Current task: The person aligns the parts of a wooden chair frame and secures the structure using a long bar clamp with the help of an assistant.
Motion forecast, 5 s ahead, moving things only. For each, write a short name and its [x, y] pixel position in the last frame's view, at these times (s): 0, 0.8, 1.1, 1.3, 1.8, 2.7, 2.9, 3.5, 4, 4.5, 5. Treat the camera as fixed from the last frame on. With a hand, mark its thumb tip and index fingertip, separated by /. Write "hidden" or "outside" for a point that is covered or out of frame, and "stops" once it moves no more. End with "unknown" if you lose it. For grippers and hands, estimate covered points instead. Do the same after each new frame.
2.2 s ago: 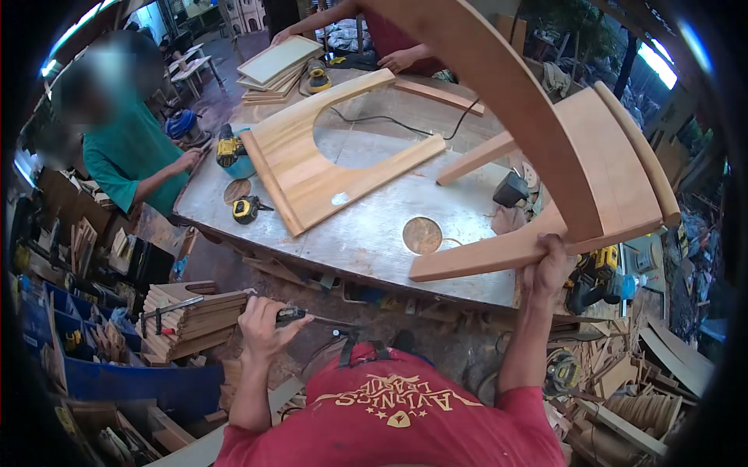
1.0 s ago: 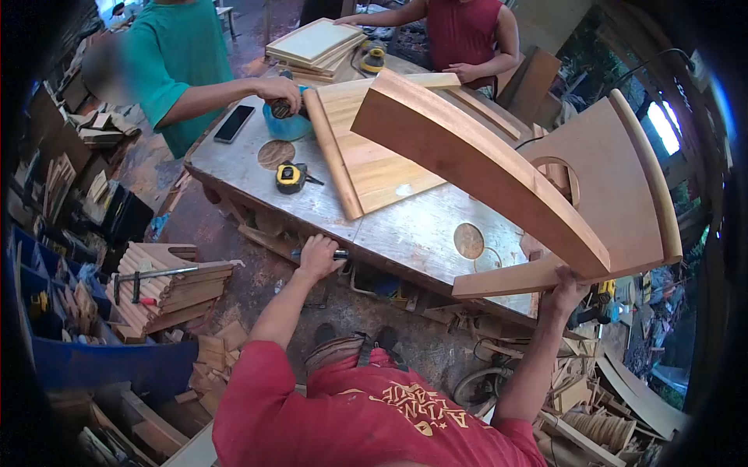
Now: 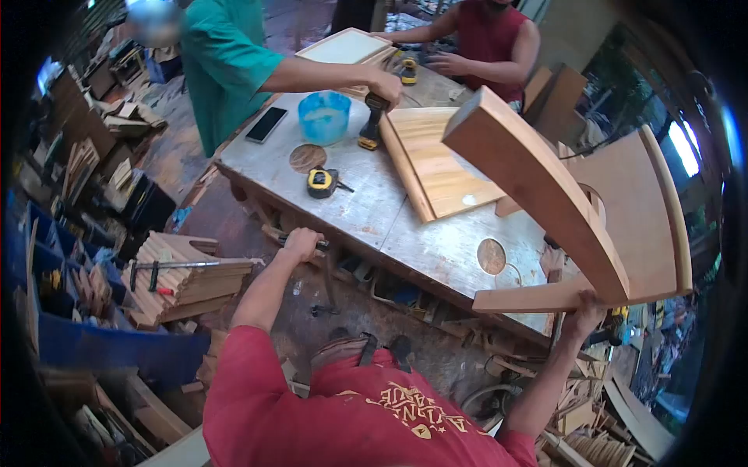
long metal bar clamp: [320, 259] [330, 279] [330, 287] [332, 293] [324, 303] [346, 280] [348, 285] [348, 296] stops
wooden chair side panel with curved rail attached: [619, 222] [625, 205] [628, 203] [623, 201] [621, 198] [631, 203] [630, 211] [632, 212] stops
left hand: [323, 257]/[318, 244] [336, 275]/[324, 267] [337, 283]/[325, 273] [339, 289]/[325, 282] [329, 297]/[317, 290] [352, 278]/[342, 269] [354, 284]/[343, 274] [355, 296]/[345, 286] stops
right hand: [585, 292]/[595, 284] [590, 260]/[597, 253] [587, 261]/[594, 255] [584, 259]/[593, 250] [586, 260]/[599, 246] [584, 258]/[592, 249] [585, 260]/[592, 251] [587, 260]/[595, 251] stops

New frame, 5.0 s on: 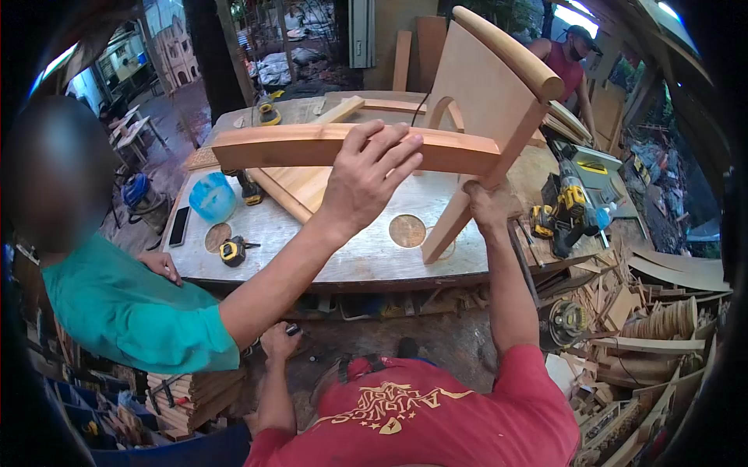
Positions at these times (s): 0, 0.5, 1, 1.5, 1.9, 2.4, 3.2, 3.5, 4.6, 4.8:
long metal bar clamp: [297, 333] [312, 342] [330, 351] [389, 354] [451, 374] [479, 374] [477, 371] [472, 371] [484, 349] [498, 344]
wooden chair side panel with arch cutout: [302, 184] [302, 184] [302, 184] [302, 184] [302, 184] [314, 181] [311, 165] [290, 140] [290, 86] [287, 80]
left hand: [301, 332]/[289, 329] [304, 336]/[292, 324] [320, 350]/[312, 335] [362, 362]/[349, 355] [421, 365]/[423, 346] [452, 163]/[457, 143] [464, 159]/[469, 143] [436, 172]/[443, 163] [445, 176]/[444, 170] [452, 175]/[450, 170]
right hand: [470, 183]/[476, 171] [473, 196]/[502, 174] [342, 342]/[323, 319] [430, 349]/[422, 352] [484, 362]/[479, 363] [509, 386]/[506, 390] [516, 369]/[512, 374] [515, 363]/[510, 367] [557, 329]/[549, 330] [569, 313]/[561, 310]

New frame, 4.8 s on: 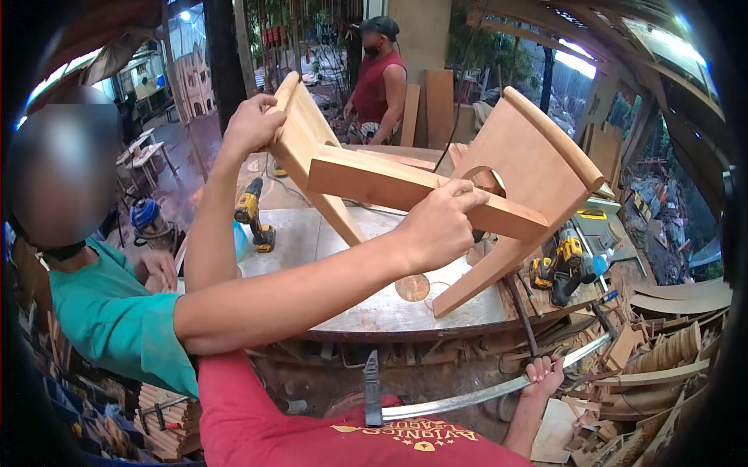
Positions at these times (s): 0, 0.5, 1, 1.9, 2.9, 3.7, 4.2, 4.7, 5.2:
long metal bar clamp: [497, 390] [503, 379] [524, 389] [514, 376] [429, 312] [414, 283] [426, 294] [431, 297] [396, 304]
wooden chair side panel with arch cutout: [310, 140] [321, 143] [268, 189] [273, 179] [278, 157] [269, 166] [266, 161] stops
left hand: [458, 243]/[457, 238] [448, 248]/[441, 245] [450, 250]/[441, 248] [448, 248]/[445, 244] [412, 262]/[406, 258] [391, 259]/[384, 256] [390, 254]/[385, 252] [348, 220]/[361, 211] [333, 221]/[357, 212]
right hand: [565, 358]/[557, 355] [566, 353]/[556, 349] [572, 372]/[563, 368] [579, 342]/[569, 341] [514, 291]/[492, 297] [496, 274]/[470, 280] [459, 273]/[437, 276] [500, 285]/[487, 277] [538, 269]/[510, 270]

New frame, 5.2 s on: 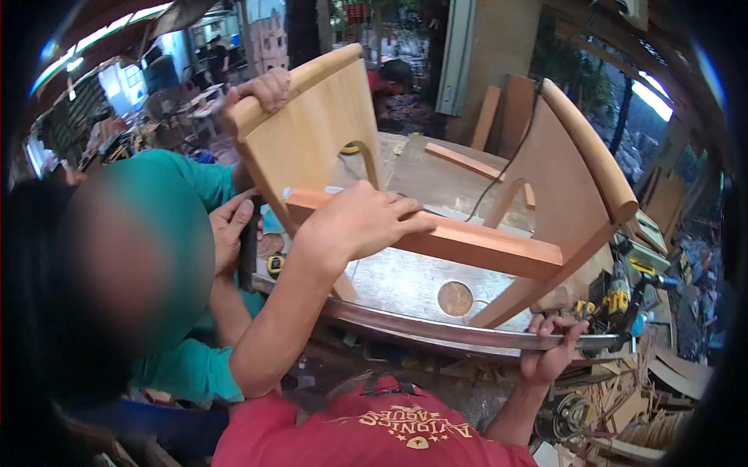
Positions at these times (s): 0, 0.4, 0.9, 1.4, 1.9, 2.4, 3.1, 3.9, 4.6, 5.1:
long metal bar clamp: [438, 332] [505, 337] [471, 323] [488, 321] [426, 310] [412, 318] [413, 323] [506, 347] [489, 340] [491, 350]
left hand: [395, 227]/[422, 221] [404, 216]/[428, 217] [404, 212]/[438, 216] [405, 217]/[436, 222] [409, 227]/[422, 208] [367, 253]/[422, 213] [389, 244]/[428, 213] [398, 226]/[433, 221] [367, 203]/[362, 202] [367, 202]/[366, 198]
right hand: [588, 328]/[562, 323] [620, 342]/[608, 316] [620, 334]/[614, 321] [587, 314]/[580, 305] [588, 319]/[582, 302] [594, 318]/[591, 307] [595, 325]/[593, 315] [594, 353]/[610, 324] [592, 343]/[613, 308] [630, 295]/[623, 277]

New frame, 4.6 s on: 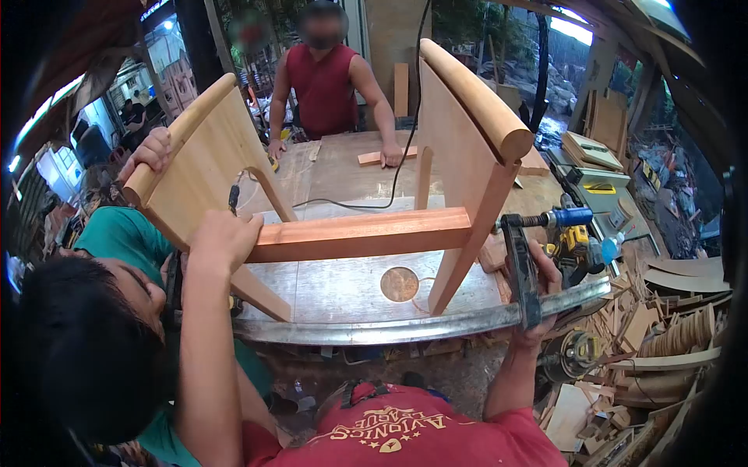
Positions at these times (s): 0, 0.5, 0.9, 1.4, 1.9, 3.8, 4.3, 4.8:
long metal bar clamp: [392, 332] [398, 340] [428, 338] [420, 343] [418, 341] [433, 324] [412, 326] [345, 328]
left hand: [247, 229]/[248, 229] [246, 229]/[248, 224] [250, 220]/[246, 220] [243, 226]/[246, 222] [236, 238]/[249, 224] [225, 240]/[238, 229] [185, 251]/[184, 246] [181, 252]/[172, 251]
right hand: [527, 304]/[545, 255] [563, 235]/[551, 215] [545, 225]/[538, 216] [553, 229]/[518, 223] [544, 219]/[515, 224] [562, 202]/[548, 198] [567, 218]/[547, 200] [560, 219]/[546, 194]

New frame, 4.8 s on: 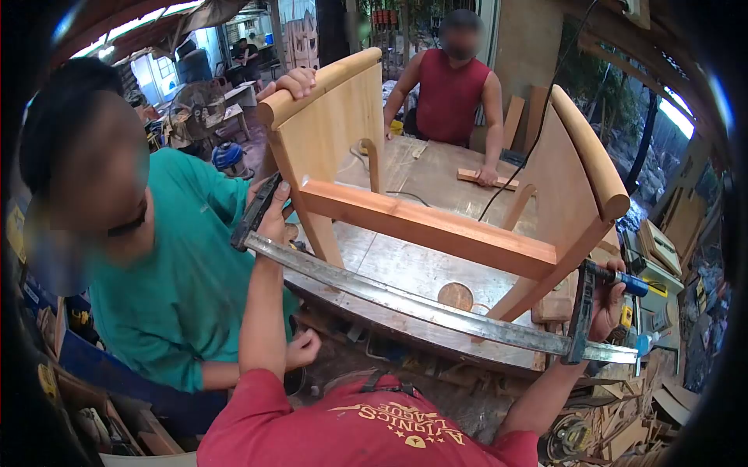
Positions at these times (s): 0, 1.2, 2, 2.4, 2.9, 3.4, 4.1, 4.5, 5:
long metal bar clamp: [421, 309] [444, 320] [475, 327] [480, 333] [460, 331] [421, 327] [428, 315] [428, 314] [452, 327]
left hand: [286, 183]/[275, 180] [321, 107]/[306, 97] [291, 156]/[295, 151] [272, 186]/[289, 181] [279, 191]/[279, 181] [386, 263]/[398, 232] [294, 193]/[289, 181] [291, 188]/[292, 179] [288, 187]/[297, 183]
right hand: [622, 288]/[618, 262] [628, 289]/[623, 264] [625, 290]/[629, 262] [605, 298]/[615, 275] [555, 366]/[595, 300] [546, 363]/[589, 311] [544, 362]/[592, 304] [542, 360]/[591, 306] [540, 361]/[590, 311]

